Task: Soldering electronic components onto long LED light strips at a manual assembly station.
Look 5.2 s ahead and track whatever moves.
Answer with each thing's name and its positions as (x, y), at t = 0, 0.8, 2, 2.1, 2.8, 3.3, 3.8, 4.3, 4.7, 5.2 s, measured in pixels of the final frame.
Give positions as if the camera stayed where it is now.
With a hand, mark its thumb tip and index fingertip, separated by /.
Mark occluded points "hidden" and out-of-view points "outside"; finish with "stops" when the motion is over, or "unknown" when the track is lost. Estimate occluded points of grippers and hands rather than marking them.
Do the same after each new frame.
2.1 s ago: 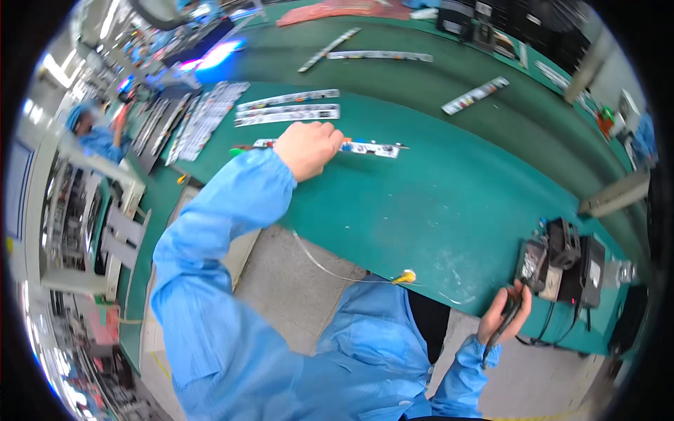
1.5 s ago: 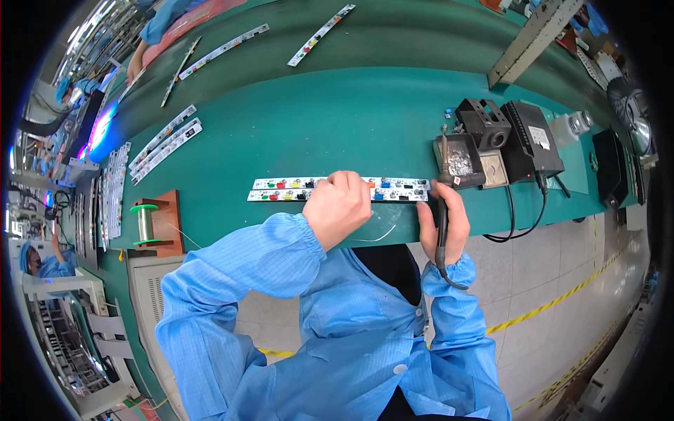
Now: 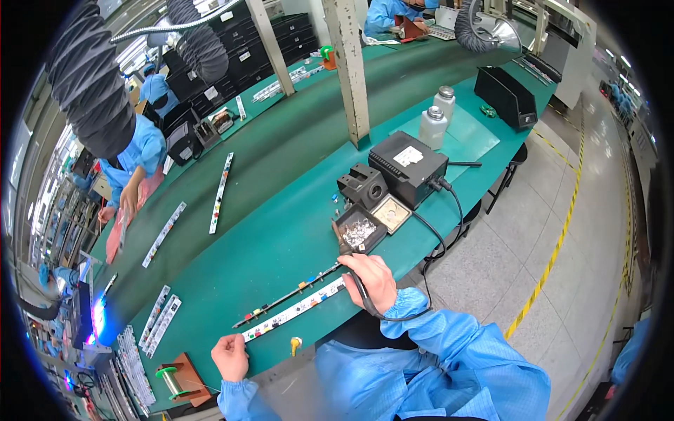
soldering iron: (356, 280) (360, 261) (362, 258) (365, 259) (361, 261) (371, 259) (377, 297) (410, 252) (381, 258) (377, 262)
solder wire: (292, 375) (292, 375) (292, 375) (292, 375) (301, 380) (285, 409) (304, 386) (306, 379) (294, 373) (294, 373)
left hand: (239, 336)/(238, 338) (239, 333)/(241, 337) (243, 331)/(244, 339) (242, 333)/(243, 342) (338, 354)/(336, 345) (353, 360)/(354, 355) (367, 340)/(361, 335) (369, 339)/(363, 334) (240, 351)/(236, 347) (240, 350)/(240, 350)
right hand: (350, 278)/(343, 261) (353, 270)/(349, 251) (354, 269)/(350, 250) (355, 271)/(353, 251) (355, 271)/(349, 254) (365, 274)/(363, 254) (380, 318)/(376, 301) (411, 259)/(407, 242) (375, 272)/(374, 249) (369, 282)/(366, 257)

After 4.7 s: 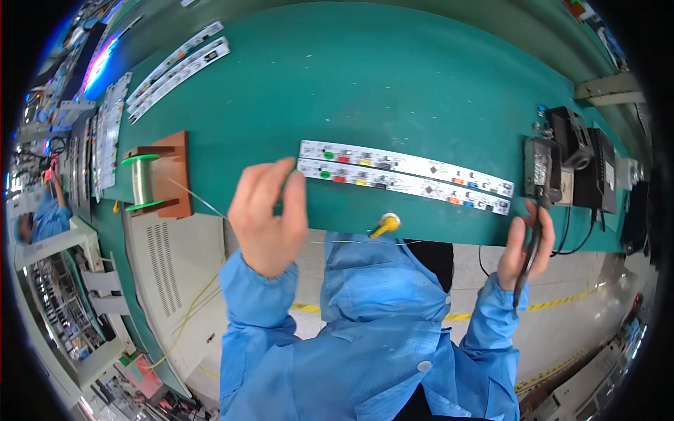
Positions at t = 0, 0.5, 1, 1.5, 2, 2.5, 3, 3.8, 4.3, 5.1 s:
soldering iron: (537, 221) (535, 222) (531, 221) (523, 219) (527, 222) (527, 221) (536, 228) (534, 220) (522, 198) (533, 214)
long white LED strip: (405, 184) (413, 193) (414, 196) (416, 196) (416, 202) (415, 203) (415, 199) outside outside outside
left hand: (296, 178)/(293, 168) (290, 172)/(289, 170) (265, 175)/(269, 157) (269, 173)/(273, 155) (263, 169)/(274, 158) (259, 170)/(270, 160) (275, 191)/(277, 175) outside (313, 149)/(321, 123) (409, 233)/(418, 220)
right hand: (520, 223)/(541, 207) (505, 223)/(535, 209) (501, 225)/(534, 217) (494, 230)/(526, 220) (501, 236)/(530, 217) (499, 240)/(529, 217) (502, 233)/(539, 219) (508, 223)/(538, 205) (504, 204)/(524, 185) (511, 215)/(534, 198)

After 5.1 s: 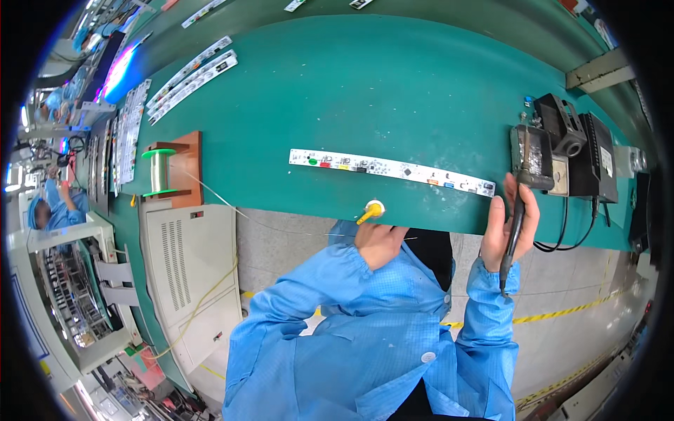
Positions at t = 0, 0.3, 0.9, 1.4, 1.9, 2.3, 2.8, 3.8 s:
soldering iron: (520, 200) (521, 199) (488, 245) (500, 227) (500, 201) (499, 198) (497, 196) (524, 204)
solder wire: (321, 235) (323, 237) (329, 250) (314, 242) (315, 240) (316, 240) (316, 241) (326, 240)
left hand: (403, 228)/(411, 215) (404, 241)/(404, 238) (457, 277)/(460, 273) (410, 208)/(402, 209) (412, 207)/(406, 212) (413, 208)/(407, 211) (413, 208)/(406, 212) (443, 208)/(438, 209)
right hand: (498, 202)/(520, 183) (500, 201)/(523, 183) (466, 270)/(488, 262) (494, 257)/(506, 227) (504, 210)/(496, 204) (504, 206)/(494, 198) (503, 207)/(494, 196) (533, 221)/(527, 200)

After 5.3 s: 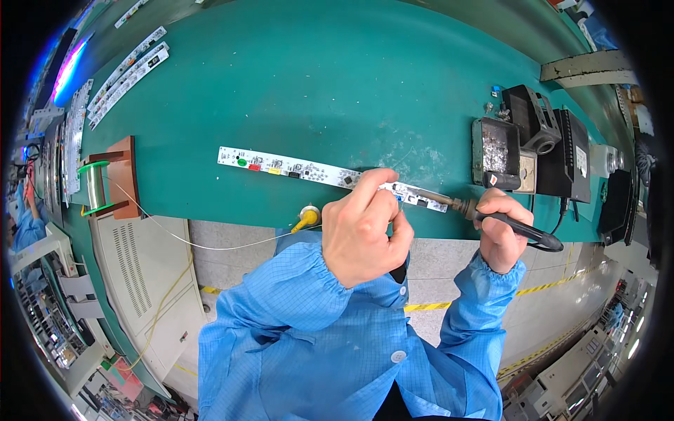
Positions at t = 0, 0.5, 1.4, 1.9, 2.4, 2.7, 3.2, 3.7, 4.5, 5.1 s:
soldering iron: (479, 213) (505, 209) (483, 207) (478, 207) (482, 200) (487, 193) (462, 207) (463, 209) (468, 214) (487, 213)
long white LED strip: (333, 176) (333, 174) (339, 174) (351, 177) (341, 174) (342, 172) (352, 183) (364, 170) (385, 192) (336, 49)
left hand: (393, 212)/(387, 220) (396, 254)/(398, 249) (208, 156)/(208, 149) (215, 169)/(214, 155) (226, 184)/(222, 160) (229, 181)/(228, 158) (193, 157)/(203, 152) (205, 144)/(213, 135) (195, 147)/(207, 146) (179, 79)/(193, 69)
right hand: (488, 227)/(481, 206) (499, 232)/(513, 211) (452, 205)/(484, 197) (446, 208)/(476, 199) (461, 201)/(484, 184) (468, 200)/(492, 184) (440, 204)/(465, 199) (440, 204)/(465, 204) (445, 209)/(473, 216) (459, 217)/(490, 215)

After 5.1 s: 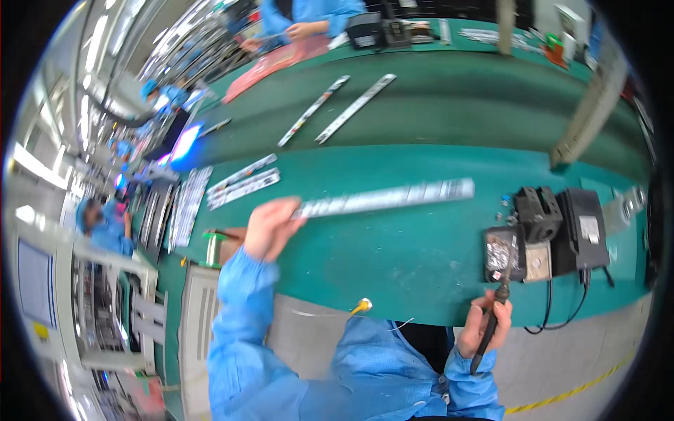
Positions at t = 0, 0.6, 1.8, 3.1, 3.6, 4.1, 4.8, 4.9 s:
soldering iron: (498, 303) (505, 299) (496, 295) (490, 294) (493, 292) (496, 290) (464, 280) (463, 277)
long white LED strip: (381, 199) (389, 99) stops
long white LED strip: (244, 193) (244, 193) (377, 259) (347, 179) (401, 225) (384, 228) (370, 246) (374, 257)
long white LED strip: (242, 185) (242, 185) (377, 262) (376, 265) (376, 265) (376, 265) (369, 263) (367, 262)
left hand: (291, 203)/(299, 197) (259, 179)/(262, 166) (379, 267)/(384, 253) (351, 153)/(375, 176) (405, 236)/(385, 221) (377, 230)/(383, 220) (355, 246)/(366, 239) (345, 254)/(354, 249)
right hand: (478, 310)/(497, 303) (489, 303)/(507, 292) (476, 299)/(494, 290) (469, 298)/(488, 286) (472, 297)/(490, 285) (474, 297)/(494, 283) (451, 287)/(455, 269) (452, 287)/(456, 268)

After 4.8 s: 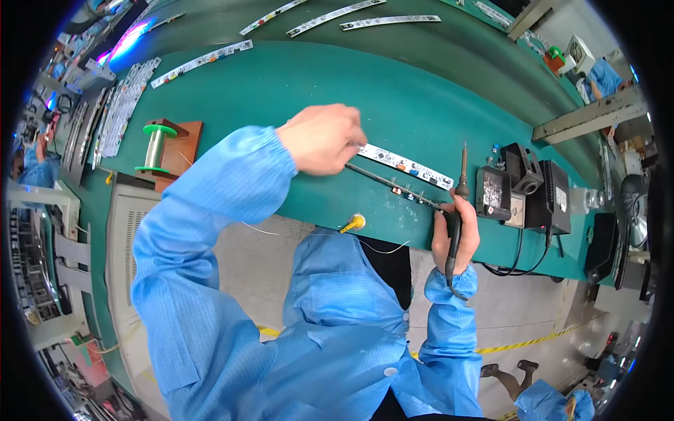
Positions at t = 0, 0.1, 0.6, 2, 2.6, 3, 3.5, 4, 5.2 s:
soldering iron: (459, 208) (459, 206) (461, 202) (471, 213) (475, 215) (480, 218) (461, 247) (494, 223) (483, 213)
solder wire: (305, 234) (305, 234) (305, 234) (305, 234) (290, 233) (281, 244) (294, 249) (291, 251) (310, 224)
long white LED strip: (374, 153) (377, 167) (377, 167) (377, 167) (377, 167) (377, 167) (377, 167) (377, 167) (385, 175)
long white LED strip: (366, 174) (366, 171) (373, 186) stops
left hand: (348, 153)/(359, 148) (336, 161)/(344, 157) (323, 160)/(325, 154) (312, 215)/(314, 193) (394, 252)/(399, 244) (408, 283)/(403, 278) (422, 288)/(421, 282) (399, 243)/(401, 237) (411, 213)/(409, 214)
right hand: (442, 214)/(456, 195) (443, 214)/(457, 194) (449, 208)/(465, 190) (452, 217)/(471, 201) (456, 218)/(477, 203) (463, 224)/(483, 208) (437, 269)/(467, 249) (478, 239)/(495, 221) (492, 214)/(487, 207)

